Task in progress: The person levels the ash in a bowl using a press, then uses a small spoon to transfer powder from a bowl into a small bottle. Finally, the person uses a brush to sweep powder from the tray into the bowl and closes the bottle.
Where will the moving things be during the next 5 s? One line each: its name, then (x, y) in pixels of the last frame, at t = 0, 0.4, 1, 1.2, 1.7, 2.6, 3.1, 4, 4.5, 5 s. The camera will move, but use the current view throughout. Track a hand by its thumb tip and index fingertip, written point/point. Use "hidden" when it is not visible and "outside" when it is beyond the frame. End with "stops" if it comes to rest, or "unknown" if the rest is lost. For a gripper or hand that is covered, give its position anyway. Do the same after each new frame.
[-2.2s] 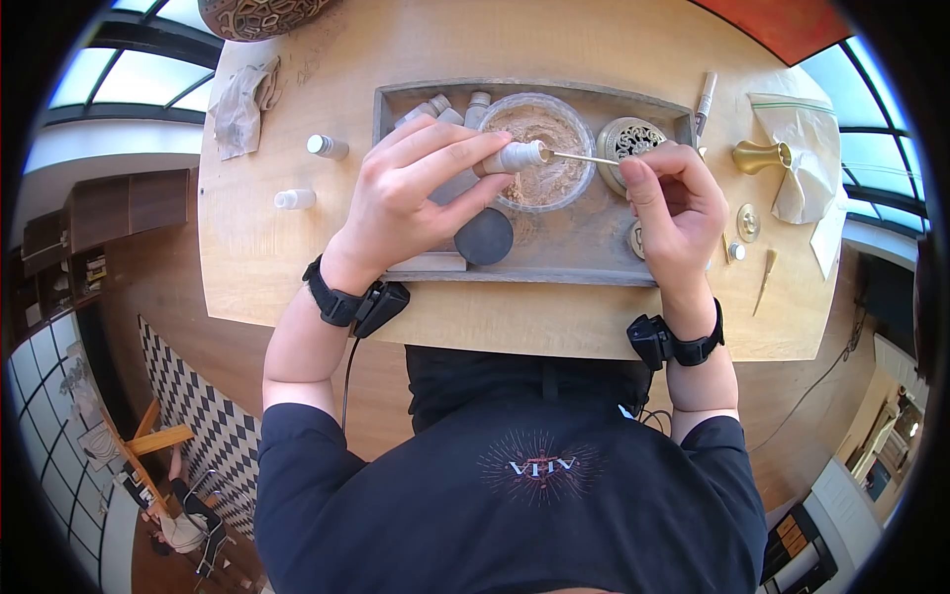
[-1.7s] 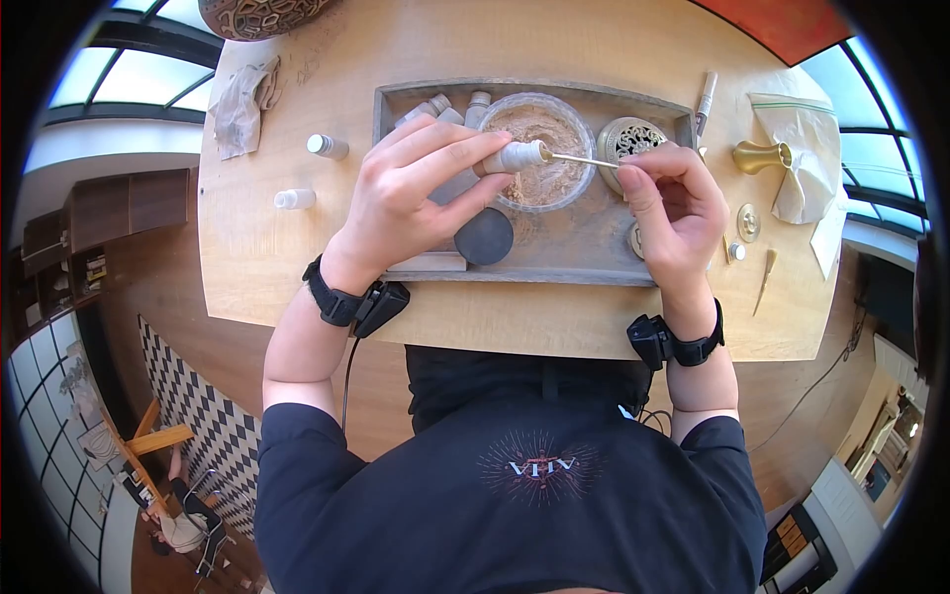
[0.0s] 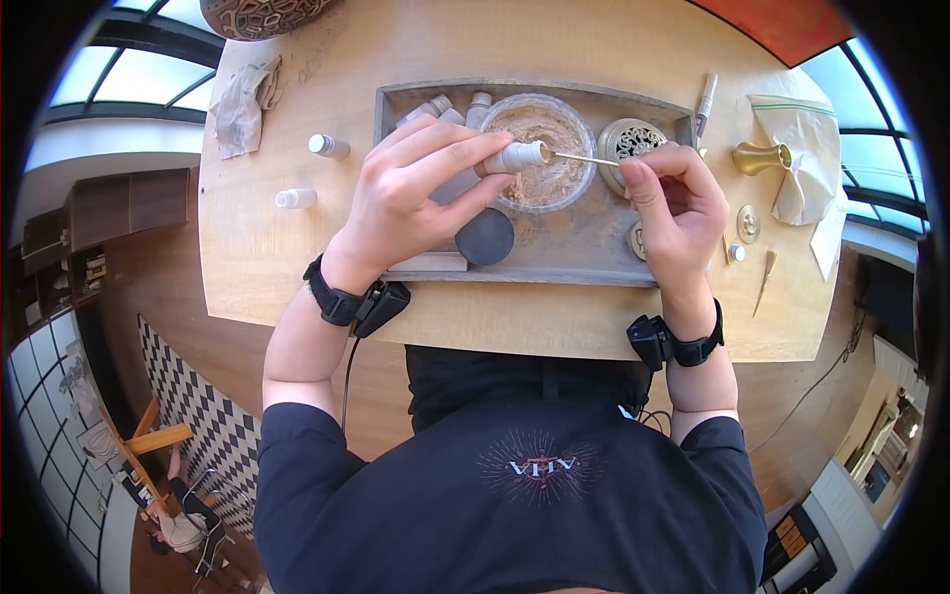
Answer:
small frosted bottle: (511, 157) (511, 157) (509, 157) (507, 153) (503, 153) (474, 129) (473, 127) (467, 122) (466, 117) (474, 125)
small long-handled brass spoon: (589, 159) (591, 157) (587, 158) (605, 147) (589, 156) (592, 149) (591, 150) (581, 159) (569, 171) (565, 179)
left hand: (490, 173)/(509, 135) (488, 173)/(507, 135) (490, 173)/(506, 134) (488, 170)/(502, 127) (493, 172)/(498, 136) (473, 148)/(467, 113) (479, 150)/(471, 115) (473, 148)/(459, 112) (474, 144)/(457, 109) (476, 149)/(467, 112)
right hand: (618, 165)/(627, 169) (622, 162)/(630, 169) (626, 164)/(631, 168) (647, 161)/(651, 165) (635, 166)/(639, 172) (637, 158)/(642, 167) (631, 156)/(639, 169) (619, 155)/(623, 167) (592, 162)/(603, 171) (584, 169)/(590, 177)

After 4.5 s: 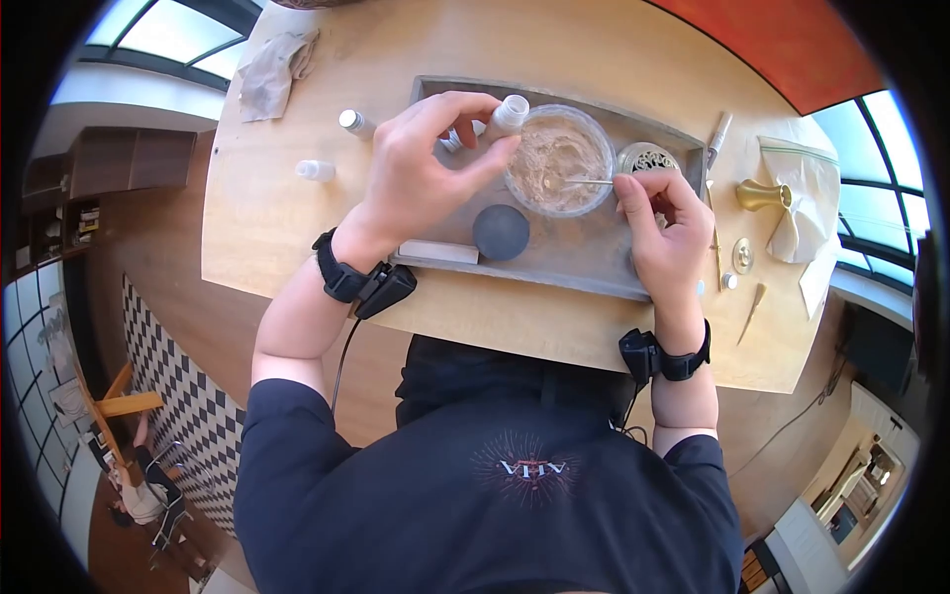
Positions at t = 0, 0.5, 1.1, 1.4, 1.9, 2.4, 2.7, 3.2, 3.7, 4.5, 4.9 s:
small frosted bottle: (506, 117) (513, 125) (540, 156) (542, 165) (535, 148) (534, 150) (537, 157) (536, 161) (536, 151) (535, 164) (533, 159)
small long-handled brass spoon: (591, 183) (586, 190) (626, 166) (613, 173) (599, 173) (595, 177) (620, 165) (607, 171) (582, 187) (612, 166) (611, 167)
left hand: (509, 144)/(499, 108) (510, 149)/(510, 112) (519, 172)/(537, 139) (525, 176)/(544, 145) (519, 165)/(531, 130) (516, 165)/(533, 131) (520, 170)/(538, 138) stops
right hand: (613, 178)/(622, 188) (606, 182)/(609, 191) (675, 167)/(665, 178) (646, 177)/(646, 181) (623, 174)/(626, 181) (625, 167)/(624, 182) (669, 162)/(656, 175) (645, 183)/(650, 190) (599, 178)/(606, 193) (658, 161)/(650, 179) (647, 180)/(654, 185)

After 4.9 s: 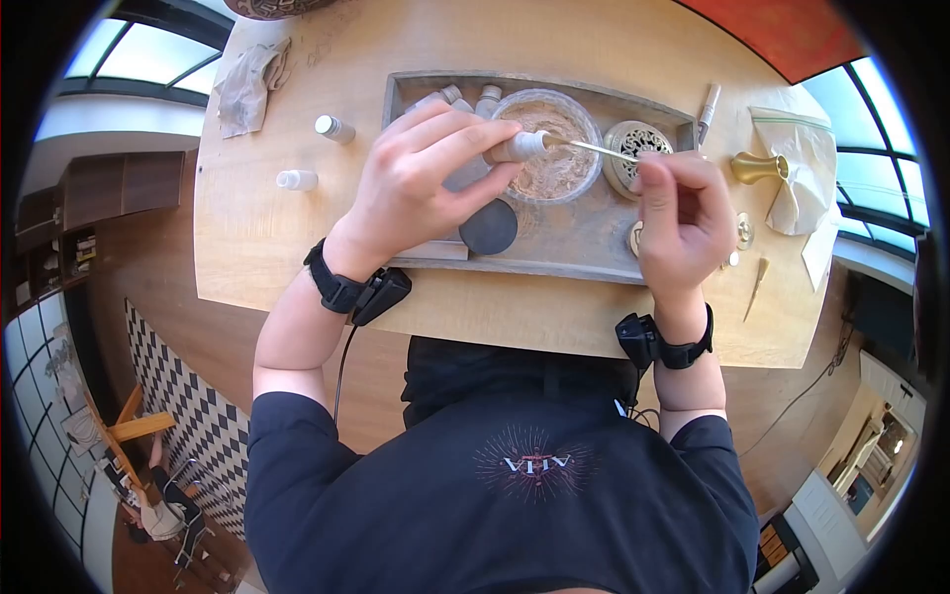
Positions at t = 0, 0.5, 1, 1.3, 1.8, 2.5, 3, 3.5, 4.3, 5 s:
small frosted bottle: (515, 147) (514, 136) (518, 144) (523, 152) (501, 127) (490, 118) (492, 118) (489, 115) stops
small long-handled brass spoon: (597, 148) (574, 168) (615, 142) (594, 153) (612, 143) (589, 154) (591, 160) (584, 165) (593, 175) (593, 175)
left hand: (504, 161)/(517, 127) (497, 154)/(508, 118) (502, 160)/(520, 124) (505, 165)/(526, 131) (496, 146)/(497, 109) (486, 140)/(481, 101) stops
right hand: (637, 160)/(644, 164) (593, 157)/(601, 172) (664, 133)/(655, 153) (623, 156)/(628, 161) (657, 161)/(661, 162) (629, 158)/(634, 164) (622, 154)/(629, 167) (597, 161)/(611, 171) (763, 298)/(760, 292) (753, 273)/(761, 267)

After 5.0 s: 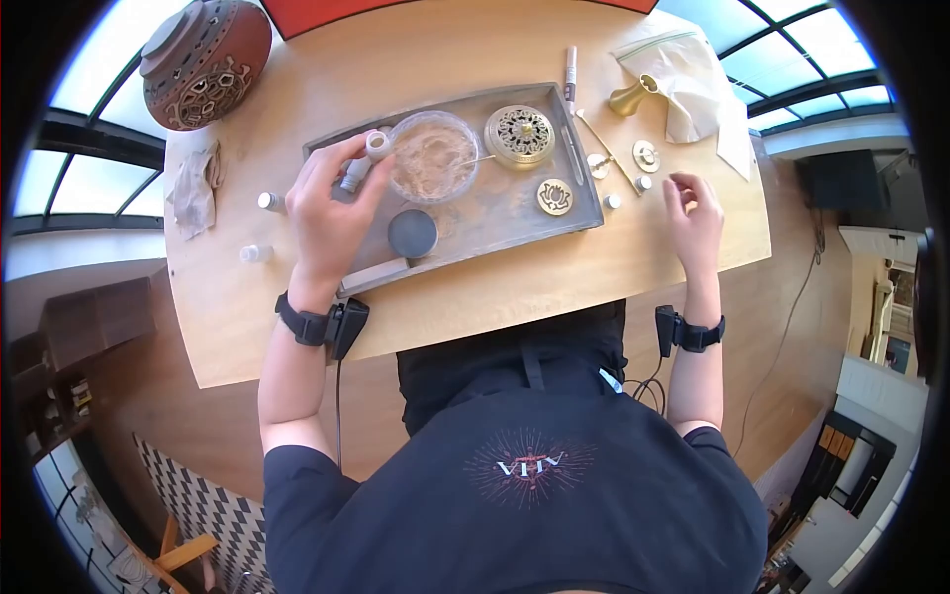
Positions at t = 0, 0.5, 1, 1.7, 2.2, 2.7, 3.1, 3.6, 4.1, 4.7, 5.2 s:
small frosted bottle: (377, 146) (374, 145) (374, 145) (371, 142) (402, 202) (400, 232) (409, 233) (416, 228) (438, 226) (430, 238) (424, 234)
small brass-handled brush: (686, 205) (682, 192) (681, 190) (695, 197) (469, 234) (488, 221) (489, 217) (483, 193) (494, 223) (488, 232) (482, 238)
left hand: (384, 162)/(369, 138) (382, 161)/(365, 138) (386, 162)/(368, 144) (383, 159)/(360, 142) (412, 223)/(383, 212) (408, 249)/(384, 237) (413, 250)/(396, 228) (427, 256)/(403, 225) (445, 251)/(426, 223) (432, 260)/(414, 230) (430, 255)/(415, 226)
right hand: (667, 185)/(673, 178) (683, 200)/(697, 197) (686, 200)/(700, 195) (701, 210)/(703, 210) (522, 225)/(516, 220) (522, 239)/(524, 236) (517, 231)/(525, 236) (515, 202)/(521, 203) (524, 223)/(532, 224) (525, 226)/(535, 227) (519, 229)/(528, 227)

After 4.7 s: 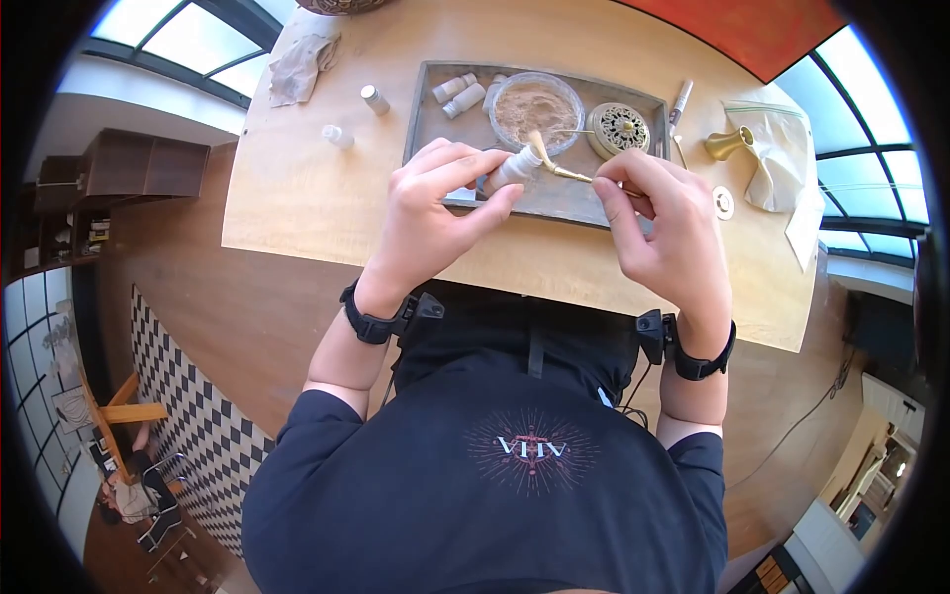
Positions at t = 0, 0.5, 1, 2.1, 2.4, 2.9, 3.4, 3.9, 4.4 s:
small frosted bottle: (514, 169) (510, 163) (517, 175) (521, 187) (533, 213) (548, 229) (561, 225) (555, 248) (511, 238)
small brass-handled brush: (573, 175) (565, 179) (565, 180) (575, 193) (744, 212) (740, 237) stops
small silver bottle cap: (713, 224) (713, 224) (713, 224) (713, 224) (713, 224) (713, 224) (706, 214) (586, 239) (538, 228)
left hand: (507, 190)/(503, 155) (507, 185)/(505, 153) (513, 195)/(511, 164) (516, 210)/(515, 176) (523, 231)/(530, 201) (539, 248)/(548, 218) (551, 245)/(559, 212) (547, 260)/(560, 234) (511, 251)/(515, 224)
right hand: (606, 186)/(615, 190) (600, 187)/(608, 189) (599, 187)/(604, 186) (606, 194)/(611, 196) (755, 223)/(748, 223) (746, 243)/(750, 238) (700, 222)/(699, 201) (588, 251)/(570, 224) (531, 219)/(550, 209)

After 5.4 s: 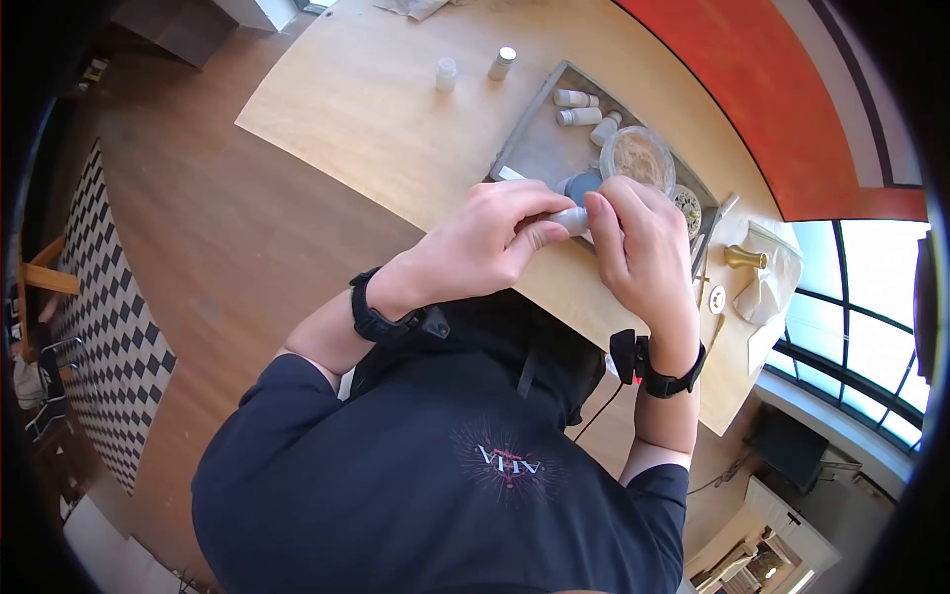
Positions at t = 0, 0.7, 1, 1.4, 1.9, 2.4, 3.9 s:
small frosted bottle: (566, 221) (479, 84) stops
small frosted bottle: (445, 76) (446, 77) (425, 65) (586, 138) (644, 111) (633, 117) (624, 145)
left hand: (562, 234)/(566, 209) (454, 90)/(439, 59) (443, 79)/(432, 61) (601, 167)/(608, 126) (654, 131)/(653, 114) (634, 134)/(644, 107) (611, 150)/(638, 133)
right hand: (585, 204)/(607, 218) (472, 84)/(503, 79) (503, 91)/(541, 78) (593, 207)/(609, 184) (675, 202)/(679, 216) (675, 200)/(675, 207) (682, 205)/(686, 213)

